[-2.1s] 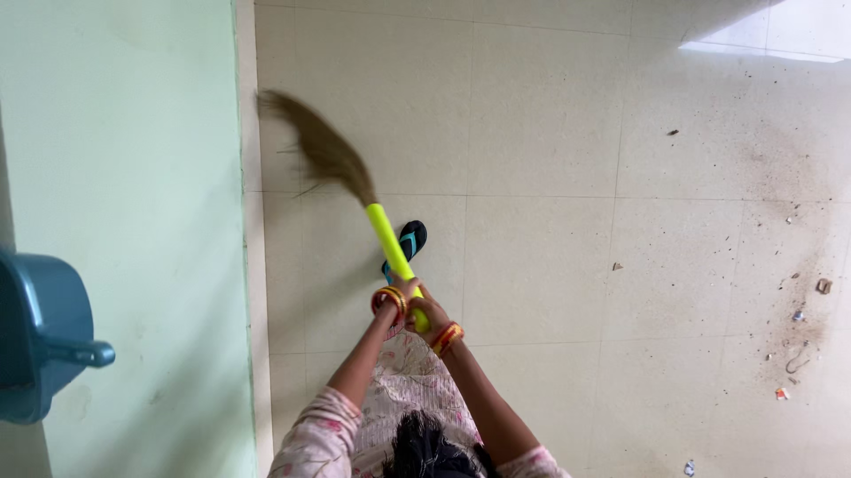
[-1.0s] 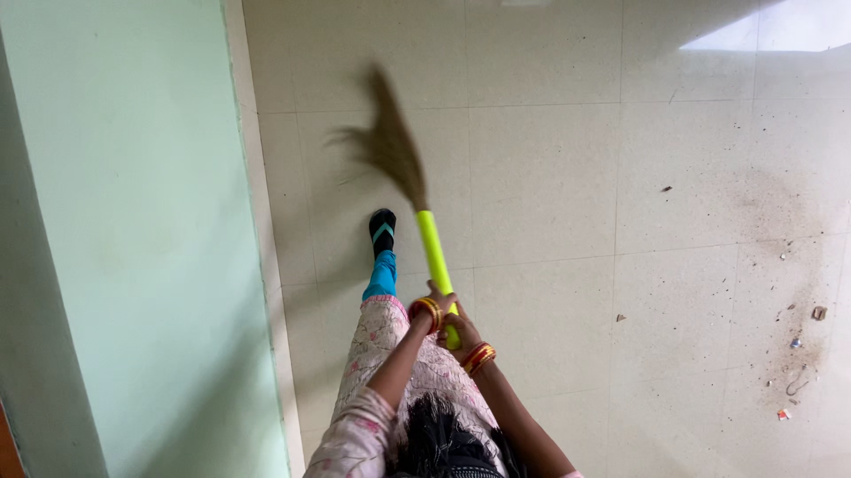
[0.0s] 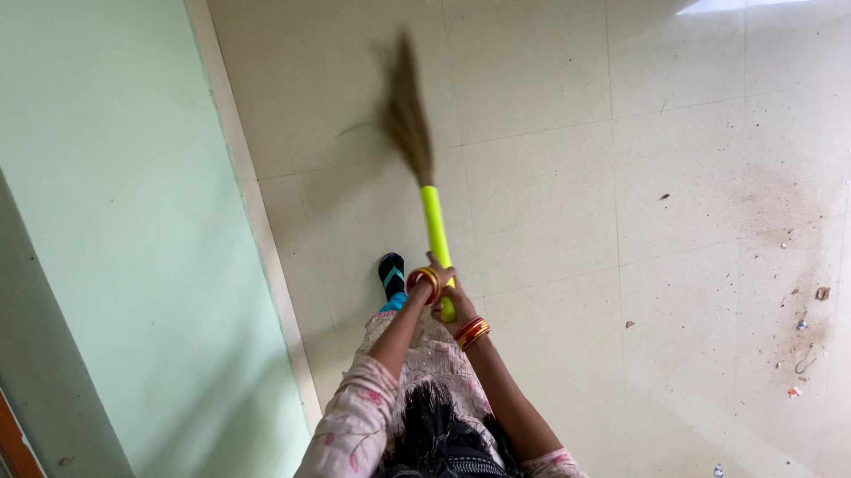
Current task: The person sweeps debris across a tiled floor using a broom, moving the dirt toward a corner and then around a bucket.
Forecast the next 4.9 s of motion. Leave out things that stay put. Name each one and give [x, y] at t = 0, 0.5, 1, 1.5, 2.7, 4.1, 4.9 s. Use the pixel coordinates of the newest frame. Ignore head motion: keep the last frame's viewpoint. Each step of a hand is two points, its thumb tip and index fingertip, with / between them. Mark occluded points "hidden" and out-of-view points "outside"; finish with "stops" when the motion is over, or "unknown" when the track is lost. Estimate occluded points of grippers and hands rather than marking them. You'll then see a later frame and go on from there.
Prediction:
grass broom with neon green handle: [428, 189] [410, 111] [416, 56] outside outside outside outside
left hand: [457, 265]/[424, 251] [450, 233]/[434, 216] [457, 145]/[418, 130] [490, 113]/[465, 98] outside outside outside
right hand: [441, 289]/[445, 268] [431, 268]/[449, 231] [444, 152]/[447, 140] [471, 119]/[494, 101] outside outside outside

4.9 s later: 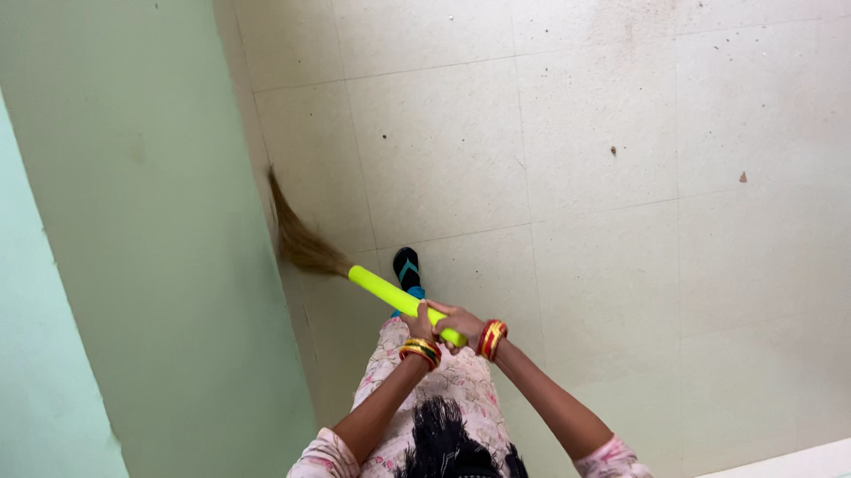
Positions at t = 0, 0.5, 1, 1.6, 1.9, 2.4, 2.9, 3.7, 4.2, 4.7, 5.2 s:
grass broom with neon green handle: [354, 272] [456, 182] [487, 400] [389, 169] [427, 193] [340, 222] [432, 154] [449, 95] [568, 281] [541, 100] [650, 243]
left hand: [422, 299]/[411, 301] [447, 287]/[434, 262] [411, 468]/[416, 406] [337, 281]/[333, 240] [309, 315]/[323, 257] [252, 294]/[259, 258] [333, 296]/[336, 235] [401, 208]/[394, 181] [475, 320]/[485, 293] [488, 199]/[477, 176] [541, 301]/[541, 265]
right hand: [436, 330]/[425, 300] [442, 322]/[448, 299] [435, 416]/[427, 416] [338, 231]/[350, 222] [344, 256]/[360, 249] [274, 248]/[276, 249] [358, 230]/[371, 224] [390, 170]/[403, 158] [497, 282]/[500, 289] [489, 163]/[499, 156] [569, 261]/[588, 268]

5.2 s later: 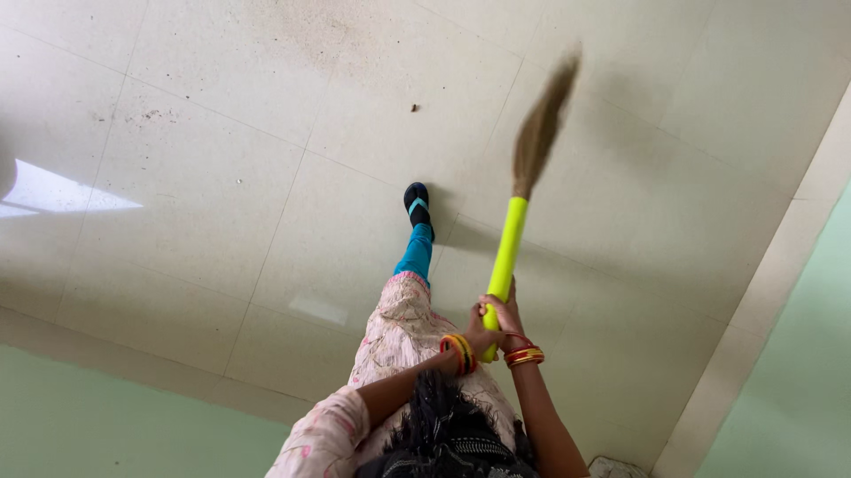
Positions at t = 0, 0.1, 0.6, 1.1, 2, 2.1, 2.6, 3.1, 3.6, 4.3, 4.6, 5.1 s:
grass broom with neon green handle: [519, 200] [536, 214] [369, 119] [554, 98] outside outside outside outside outside outside outside outside
left hand: [503, 334]/[478, 298] [515, 316]/[497, 287] [436, 221]/[410, 217] [543, 234]/[516, 210] [580, 141]/[541, 124] [614, 131]/[581, 111] [559, 69]/[525, 79] [640, 40]/[601, 36] outside outside outside outside
right hand: [483, 298]/[504, 271] [499, 279]/[512, 265] [406, 208]/[406, 180] [520, 190]/[539, 171] [561, 86]/[568, 55] [599, 83]/[614, 65] [525, 54]/[520, 41] outside outside outside outside outside

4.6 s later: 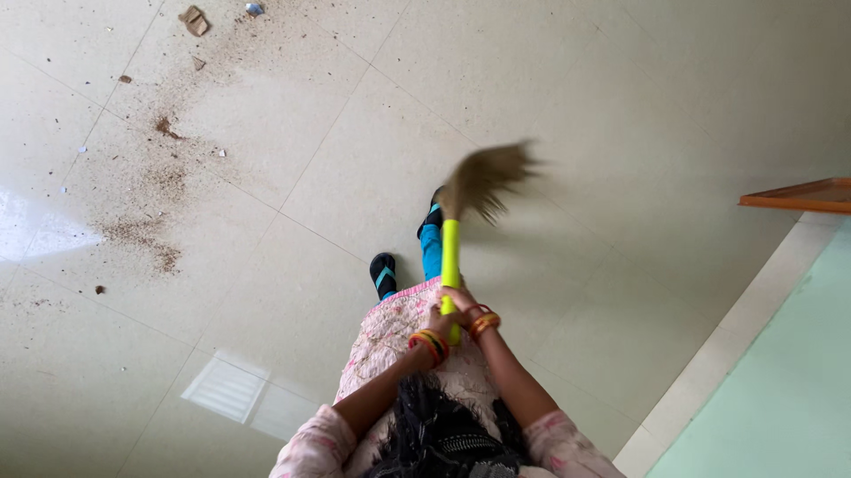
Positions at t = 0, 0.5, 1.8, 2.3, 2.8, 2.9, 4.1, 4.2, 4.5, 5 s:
grass broom with neon green handle: [451, 223] [390, 113] [592, 42] [464, 26] outside outside outside outside outside outside
left hand: [466, 311]/[448, 299] [465, 260]/[430, 249] [575, 191]/[541, 167] [503, 131]/[481, 135] [561, 108]/[522, 95] [593, 104]/[566, 90] [680, 65]/[645, 59] [685, 64]/[651, 65] [622, 16]/[596, 26] [646, 41]/[609, 35]
right hand: [436, 287]/[438, 278] [437, 234]/[437, 190] [568, 137]/[576, 118] [473, 110]/[472, 90] [555, 43]/[570, 27] [585, 51]/[597, 50] [682, 12]/[693, 17] [680, 14]/[683, 25] outside outside

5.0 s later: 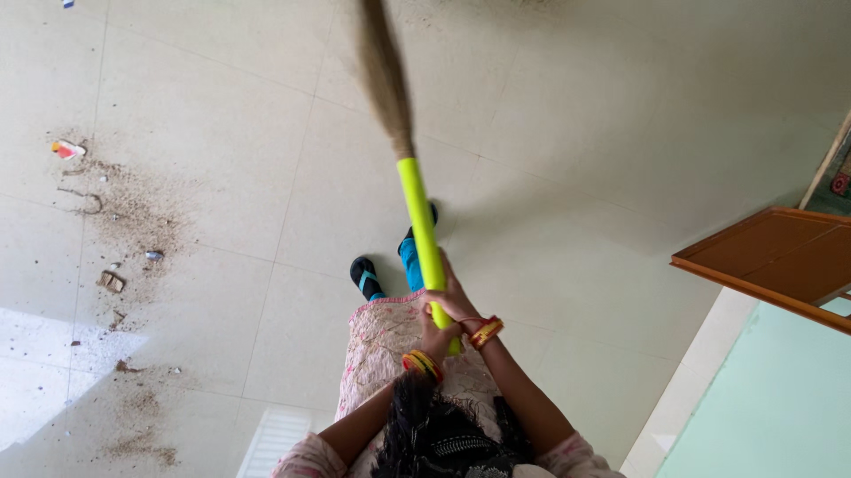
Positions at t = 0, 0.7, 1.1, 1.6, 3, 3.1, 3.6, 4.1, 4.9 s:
grass broom with neon green handle: [407, 162] [275, 236] [435, 157] [367, 149] outside outside outside outside [485, 56]
left hand: [460, 325]/[435, 301] [380, 326]/[354, 320] [461, 308]/[432, 272] [435, 237]/[415, 236] [444, 97]/[406, 109] [462, 99]/[424, 109] [566, 92]/[541, 91] [463, 44]/[431, 53] [545, 141]/[517, 147]
right hand: [423, 298]/[437, 246] [336, 325]/[332, 283] [421, 282]/[437, 246] [397, 236]/[396, 201] [401, 100]/[382, 55] [413, 93]/[402, 49] [528, 49]/[541, 40] [427, 42]/[410, 0] [502, 134]/[500, 111]

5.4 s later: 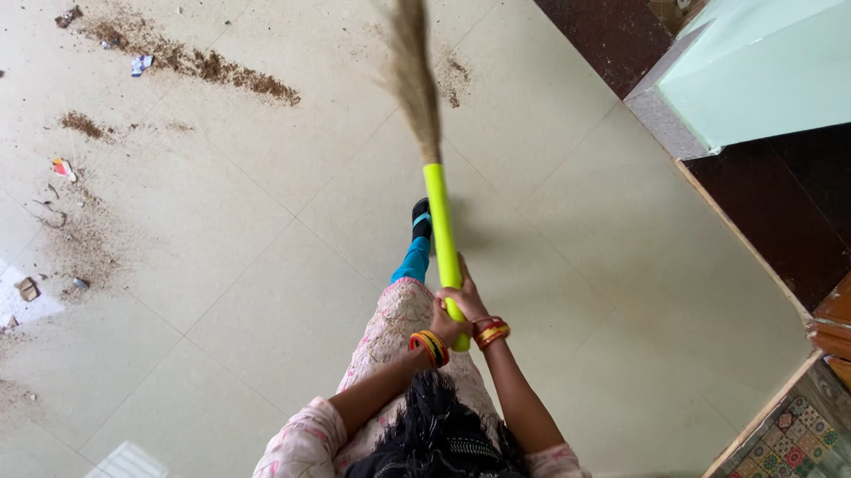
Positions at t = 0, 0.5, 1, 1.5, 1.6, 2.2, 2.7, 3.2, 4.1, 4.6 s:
grass broom with neon green handle: [432, 167] [506, 183] [424, 68] [597, 149] [572, 121] [521, 2] [599, 34] outside outside outside
left hand: [470, 321]/[441, 290] [499, 276]/[485, 267] [485, 212]/[460, 201] [574, 224]/[553, 217] [564, 204]/[549, 201] [591, 152]/[554, 146] [615, 110]/[585, 113] [632, 66]/[581, 61] outside outside
right hand: [440, 293]/[454, 250] [476, 243]/[489, 230] [452, 187]/[459, 143] [564, 182]/[575, 182] [539, 174]/[551, 166] [570, 102]/[568, 71] [584, 93]/[593, 79] [607, 42]/[609, 14] outside outside

